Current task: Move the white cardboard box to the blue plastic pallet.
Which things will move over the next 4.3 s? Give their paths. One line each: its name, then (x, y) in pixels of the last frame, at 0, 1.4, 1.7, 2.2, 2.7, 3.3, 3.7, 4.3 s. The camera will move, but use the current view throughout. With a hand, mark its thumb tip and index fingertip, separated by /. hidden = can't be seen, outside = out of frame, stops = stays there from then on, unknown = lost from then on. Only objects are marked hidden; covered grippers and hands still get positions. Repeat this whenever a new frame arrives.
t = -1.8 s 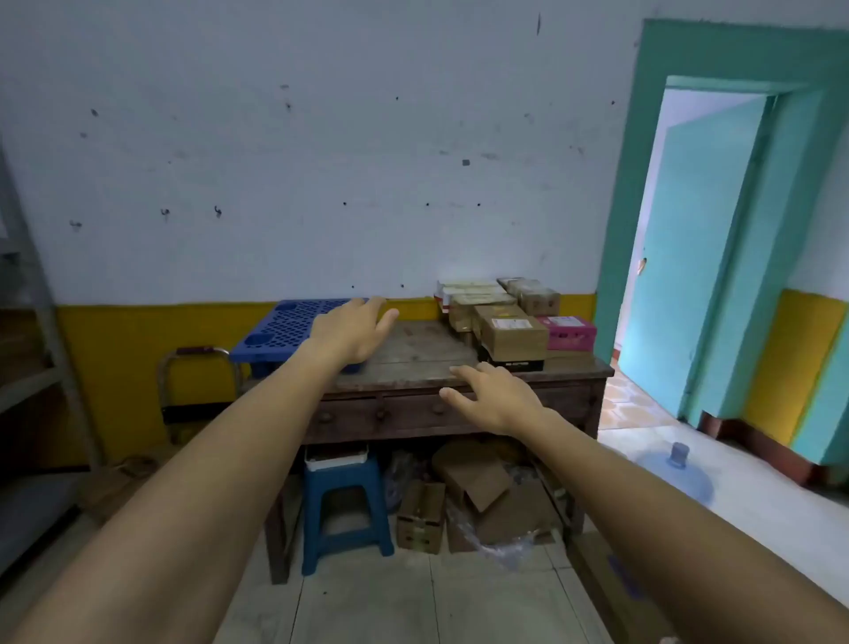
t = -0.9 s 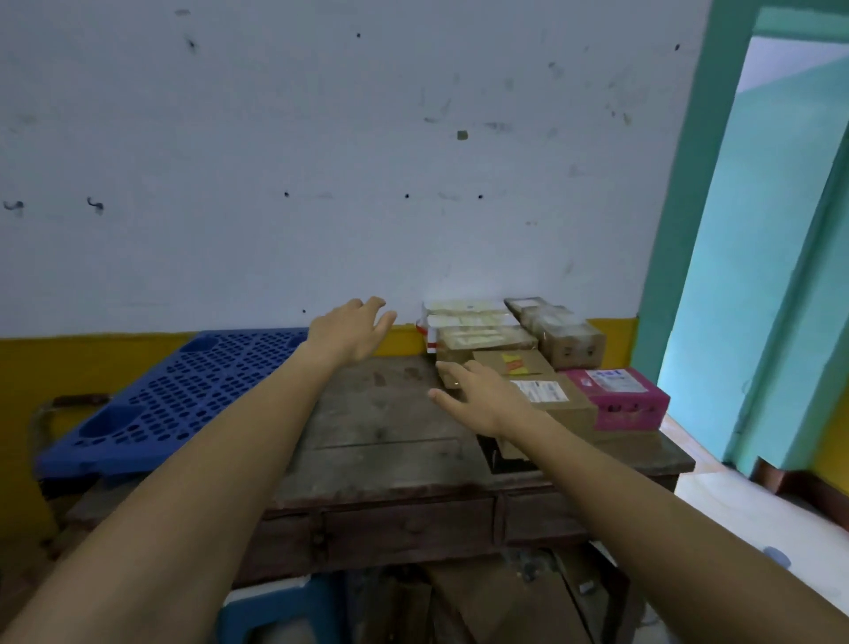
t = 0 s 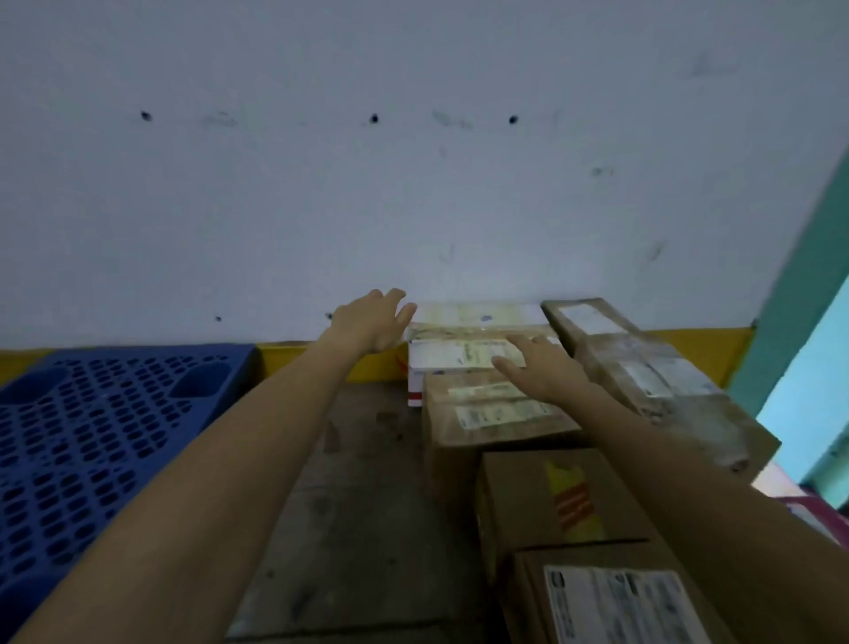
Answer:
white milk carton box with red stripe: (478, 339) (473, 340) (460, 317) (375, 295) (189, 401) outside outside (73, 414)
left hand: (411, 302)/(400, 289) (437, 323)/(421, 315) (418, 291)/(399, 282) (309, 265)/(292, 250) (43, 375)/(53, 338) outside outside outside
right hand: (492, 355)/(506, 331) (501, 340)/(526, 332) (488, 311)/(514, 299) (404, 292)/(446, 264) (146, 440)/(243, 388) outside outside outside/(53, 399)

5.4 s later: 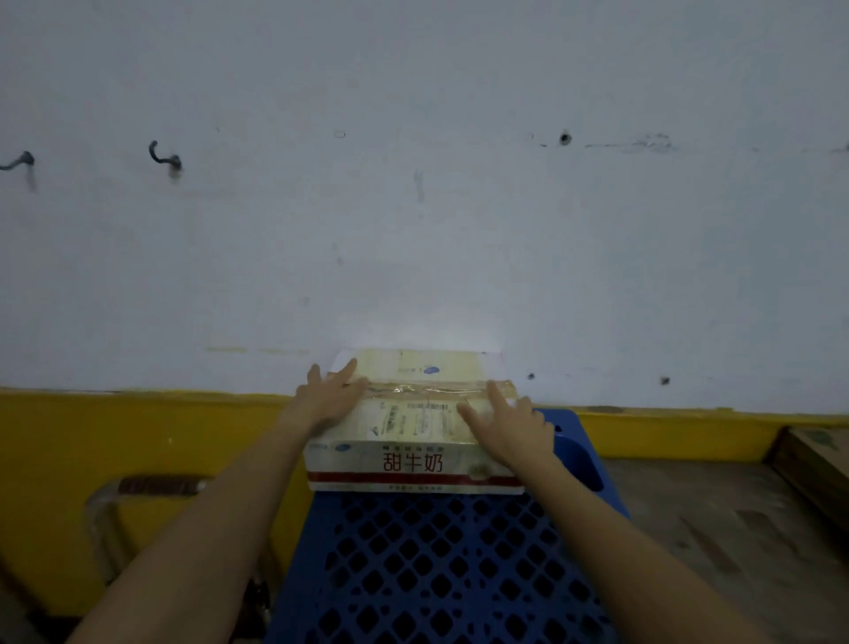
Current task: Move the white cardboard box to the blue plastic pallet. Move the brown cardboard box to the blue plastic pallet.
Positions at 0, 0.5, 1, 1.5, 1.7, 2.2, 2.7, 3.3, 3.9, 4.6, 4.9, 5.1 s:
white milk carton box with red stripe: (414, 418) (411, 388) stops
brown box with black lettering and yellowish labels: outside outside outside outside outside outside outside outside outside (546, 566) (426, 561) (401, 555)
left hand: (366, 376)/(351, 357) (376, 447)/(362, 393) outside/(765, 634) unknown
right hand: (459, 402)/(491, 378) (495, 566)/(516, 469) unknown

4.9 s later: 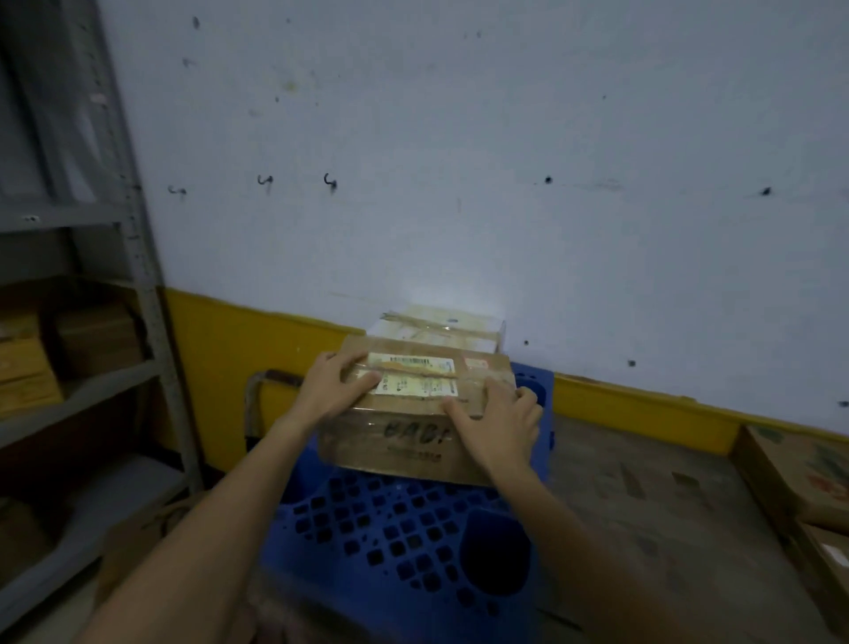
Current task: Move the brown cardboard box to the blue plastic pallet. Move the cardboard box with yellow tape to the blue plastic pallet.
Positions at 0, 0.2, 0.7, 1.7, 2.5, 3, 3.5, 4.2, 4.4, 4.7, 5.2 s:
brown box with black lettering and yellowish labels: (414, 405) (401, 409) (409, 385) (417, 382) (419, 369) stops
small cardboard box with yellow and red tape: outside outside outside outside outside outside outside outside outside outside (837, 515)
left hand: (377, 372)/(367, 351) (364, 374)/(358, 358) (376, 349)/(376, 339) (379, 340)/(380, 331) (574, 412)/(560, 376) outside/(818, 457) outside outside outside outside (762, 459)/(713, 415)
right hand: (448, 393)/(486, 378) (421, 390)/(462, 379) (418, 363)/(457, 357) (427, 358)/(458, 352) (597, 494)/(612, 445) outside outside outside outside outside outside

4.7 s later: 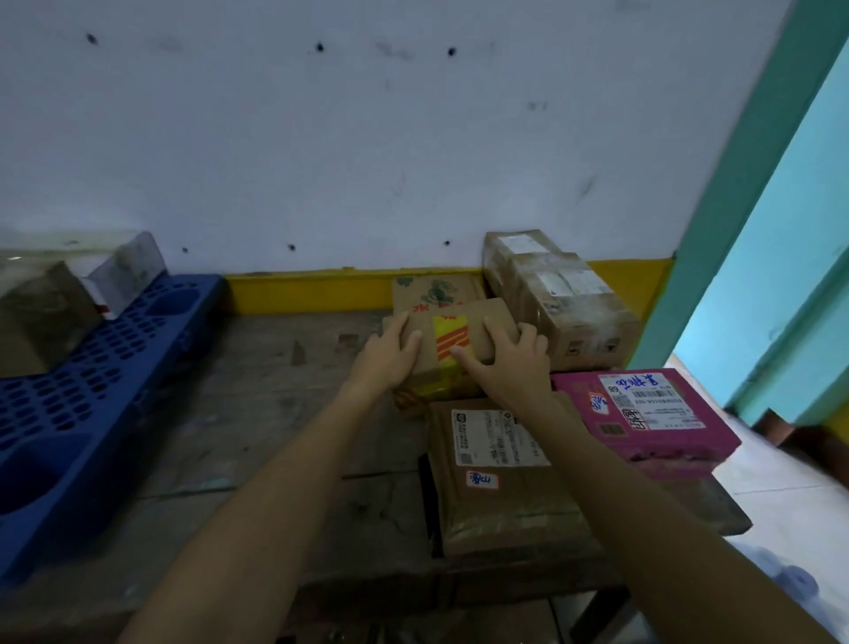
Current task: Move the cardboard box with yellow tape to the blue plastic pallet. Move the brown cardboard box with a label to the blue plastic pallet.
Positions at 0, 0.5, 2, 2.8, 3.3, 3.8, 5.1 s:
small cardboard box with yellow and red tape: (448, 345) (249, 330) outside outside outside outside outside
left hand: (418, 327)/(401, 309) (197, 305)/(185, 277) outside outside outside outside (480, 400)/(463, 363)
right hand: (457, 346)/(490, 313) (231, 326)/(292, 283) outside outside outside outside (515, 455)/(540, 412)

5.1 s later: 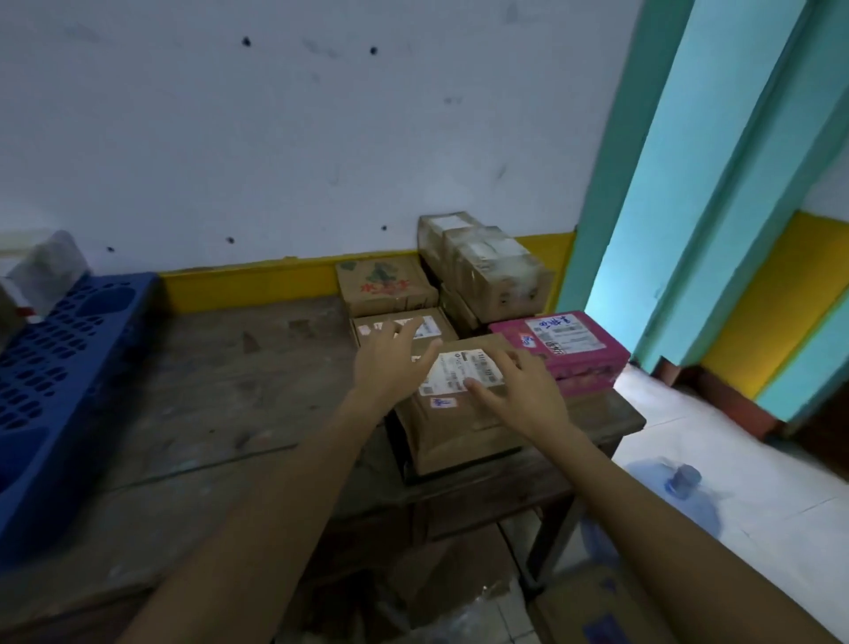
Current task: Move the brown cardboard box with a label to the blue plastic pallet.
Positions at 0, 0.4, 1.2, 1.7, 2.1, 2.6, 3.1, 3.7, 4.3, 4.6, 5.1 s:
brown box with white shipping label and small sticker: (458, 396) (457, 399) (406, 381) (140, 462) outside outside outside outside outside stops
left hand: (435, 337)/(417, 312) (444, 370)/(422, 345) (389, 359)/(364, 331) (9, 487)/outside outside outside outside outside outside outside (219, 286)/(222, 274)
right hand: (468, 376)/(483, 343) (490, 381)/(509, 352) (442, 375)/(465, 340) (92, 505)/(182, 416) outside outside outside outside outside outside (250, 352)/(280, 311)

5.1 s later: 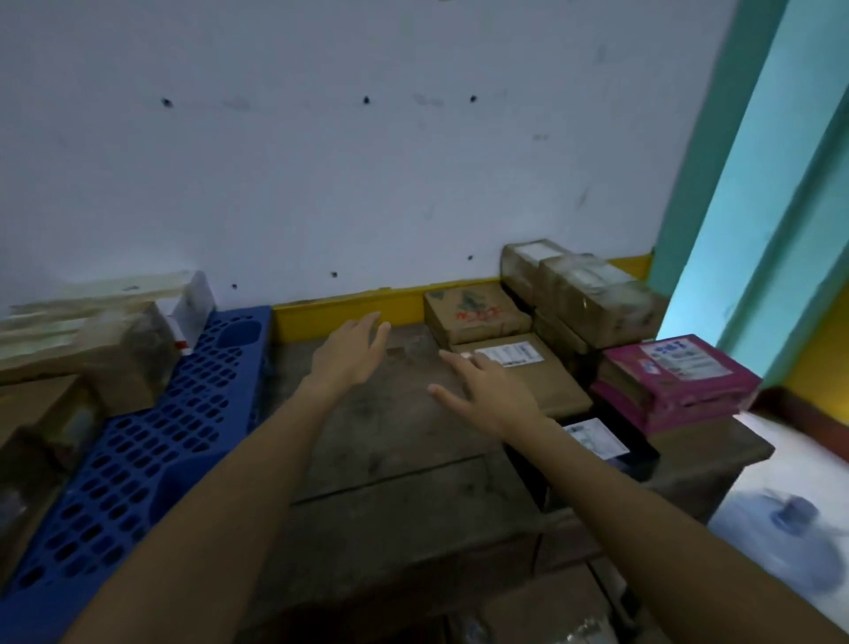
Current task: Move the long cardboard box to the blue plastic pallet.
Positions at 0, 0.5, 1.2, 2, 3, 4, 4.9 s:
long narrow cardboard box with white label: (533, 262) (533, 262) (533, 262) (528, 244) (320, 298) (237, 314) (239, 304)
left hand: (387, 322)/(378, 310) (489, 247)/(478, 241) (525, 249)/(514, 246) (520, 230)/(505, 225) (306, 275)/(287, 262) (214, 289)/(207, 279) (219, 280)/(211, 271)
right hand: (429, 382)/(440, 344) (517, 286)/(527, 264) (568, 248)/(572, 241) (551, 237)/(545, 223) (324, 286)/(343, 263) (223, 299)/(250, 282) (222, 284)/(248, 275)

